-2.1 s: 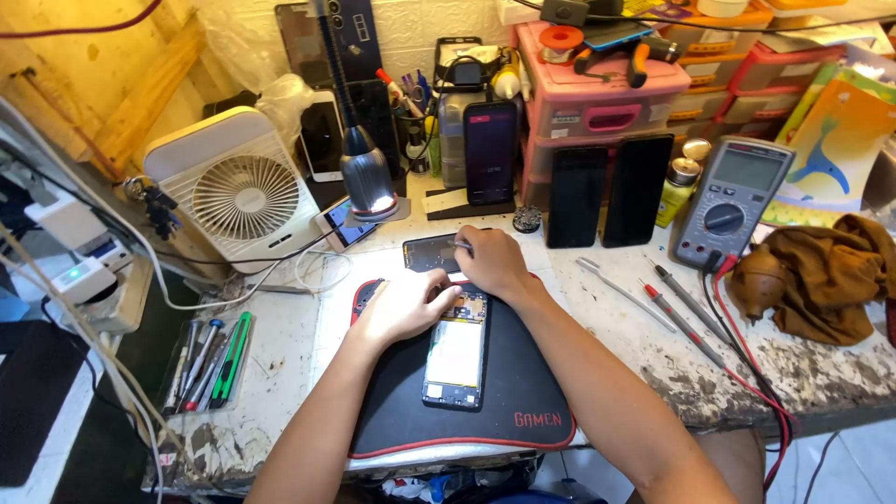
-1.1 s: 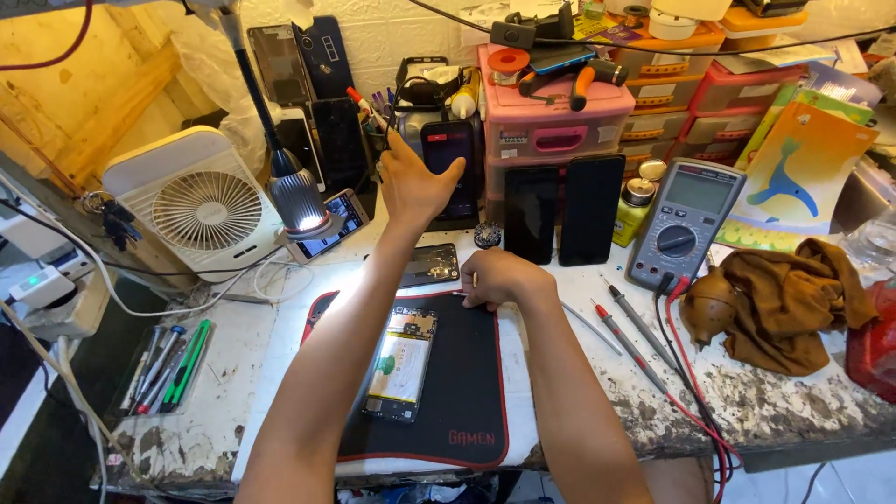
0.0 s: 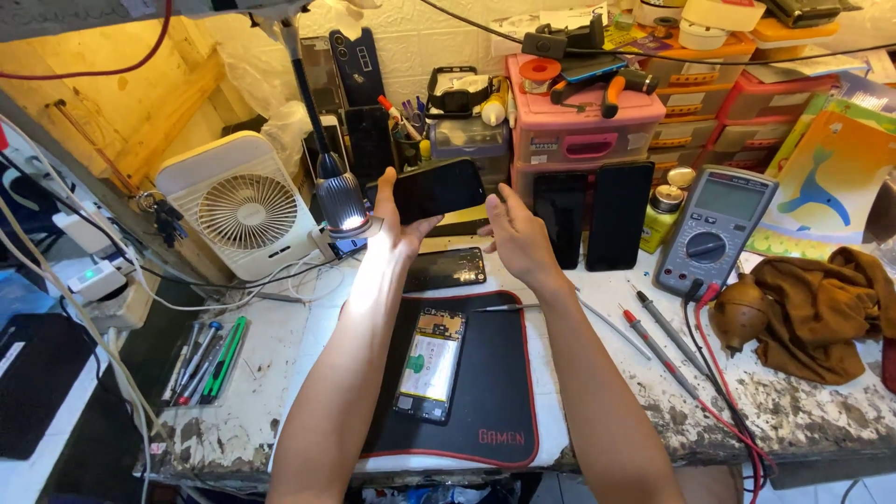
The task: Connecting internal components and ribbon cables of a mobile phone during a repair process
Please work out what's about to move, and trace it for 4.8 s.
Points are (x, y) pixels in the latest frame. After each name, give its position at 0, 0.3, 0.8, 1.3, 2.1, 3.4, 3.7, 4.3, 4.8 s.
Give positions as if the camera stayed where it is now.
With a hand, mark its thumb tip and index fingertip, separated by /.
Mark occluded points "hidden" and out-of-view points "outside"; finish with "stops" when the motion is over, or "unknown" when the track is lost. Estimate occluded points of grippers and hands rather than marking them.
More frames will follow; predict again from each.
black smartphone with dim lit screen: (438, 190) (451, 203) (462, 201) stops
left hand: (389, 166)/(388, 201) (401, 190)/(428, 220) (397, 204)/(439, 230) (390, 210)/(437, 235) (390, 215)/(444, 222) stops
right hand: (492, 197)/(502, 189) (503, 192)/(499, 183) (464, 215)/(512, 168) (450, 227)/(515, 160) (456, 229)/(514, 162) stops

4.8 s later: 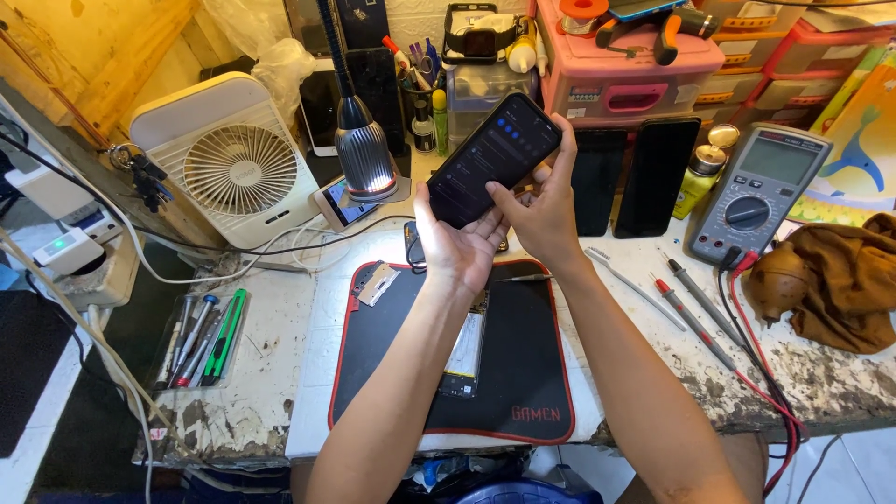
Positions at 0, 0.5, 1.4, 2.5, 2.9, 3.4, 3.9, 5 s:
right hand: (491, 187)/(555, 116) (490, 188)/(554, 117) (494, 183)/(552, 116) (523, 163)/(556, 117) (486, 188)/(557, 117) (509, 168)/(556, 117) (515, 166)/(553, 121) (557, 154)/(557, 116)

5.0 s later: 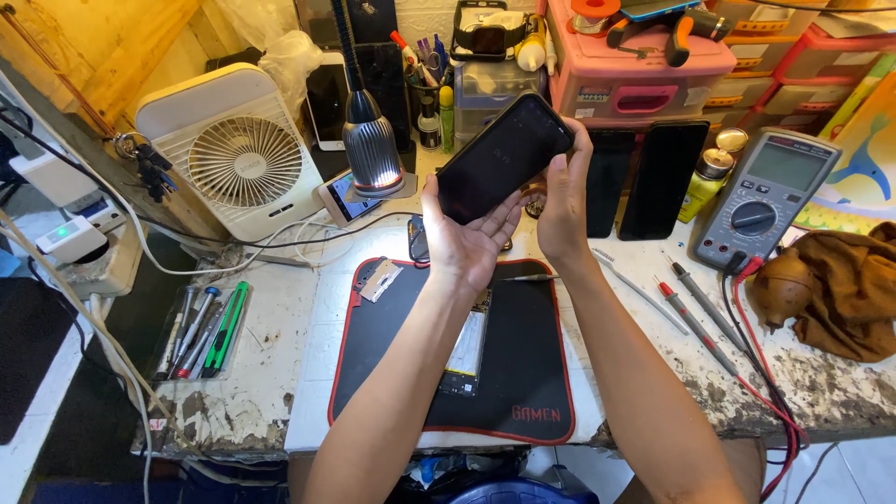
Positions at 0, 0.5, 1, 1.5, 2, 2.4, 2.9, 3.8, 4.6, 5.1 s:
black smartphone with dim lit screen: (503, 158) (474, 165) (485, 122) (521, 113) (510, 130) stops
opened phone with exposed battery and circuit board: (466, 343) (466, 343) (466, 343) (466, 343) (466, 343) (466, 343) (450, 334) (437, 320) (433, 315) (439, 308)
left hand: (426, 169)/(473, 186) (430, 150)/(440, 161) (519, 109)/(441, 89) (547, 113)/(490, 65) (518, 179)/(497, 142) (433, 229)/(440, 228) (431, 259)/(439, 255) (431, 256)/(432, 263) (424, 247)/(428, 264) (453, 272)/(452, 249)
right hand: (564, 154)/(564, 115) (624, 157)/(589, 119) (650, 153)/(610, 130) (636, 153)/(610, 132) (530, 173)/(520, 191) (482, 262)/(479, 263) (482, 313)/(468, 270) (465, 303)/(467, 270) (468, 304)/(470, 269) (468, 308)/(475, 271)

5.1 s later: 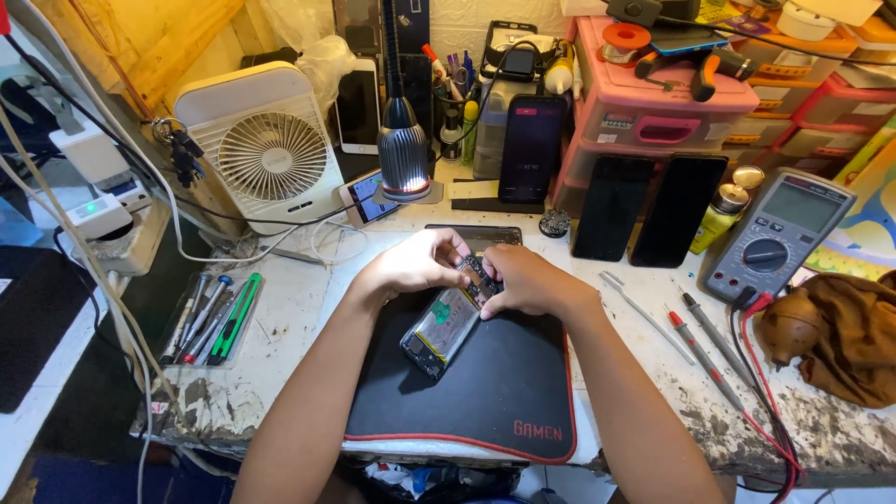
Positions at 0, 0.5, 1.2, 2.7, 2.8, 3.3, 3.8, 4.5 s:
opened phone with exposed battery and circuit board: (451, 316) (452, 288) (456, 253) stops
left hand: (468, 282)/(468, 259) (469, 272)/(472, 236) (468, 232)/(455, 213) (474, 221)/(463, 212) (473, 223)/(462, 211) (476, 224)/(463, 212) (474, 234)/(461, 210) (474, 235)/(463, 211)
right hand: (480, 319)/(489, 282) (492, 288)/(493, 249) (482, 237)/(478, 228) (485, 232)/(481, 232) (485, 234)/(482, 231) (489, 234)/(484, 230) stops

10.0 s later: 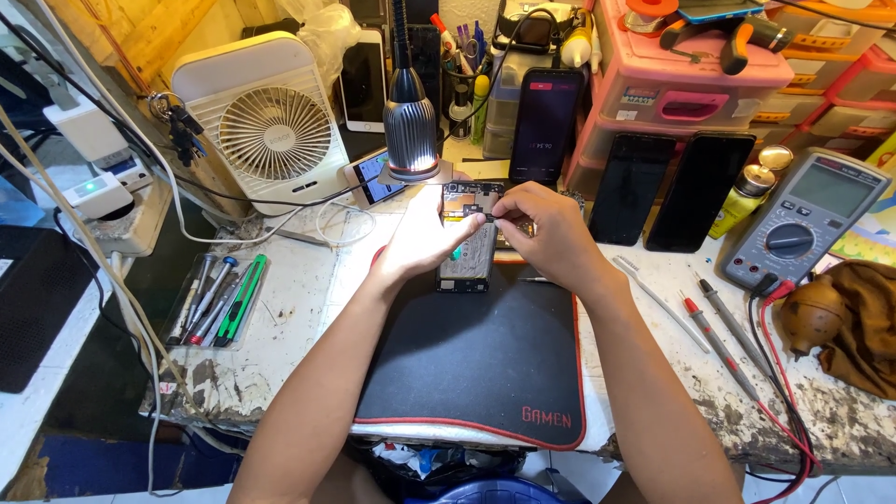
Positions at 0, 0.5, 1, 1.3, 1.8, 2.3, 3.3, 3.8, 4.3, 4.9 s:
opened phone with exposed battery and circuit board: (469, 237) (469, 237) (465, 236) (465, 237) (463, 240) (467, 240) (471, 240) (469, 242) (472, 239) (459, 209)
left hand: (493, 203)/(476, 191) (488, 199)/(472, 189) (497, 198)/(483, 194) (494, 198)/(479, 199) (491, 200)/(473, 202) (488, 201)/(469, 195) (493, 212)/(474, 198) (470, 212)/(468, 194) (474, 242)/(480, 214) (455, 216)/(456, 196)
right hand: (500, 223)/(495, 216) (494, 218)/(491, 215) (490, 220)/(486, 208) (494, 222)/(485, 201) (494, 214)/(486, 199) (496, 218)/(517, 164) (498, 219)/(496, 196) (491, 218)/(488, 195) (501, 203)/(493, 191) (459, 299)/(459, 296)

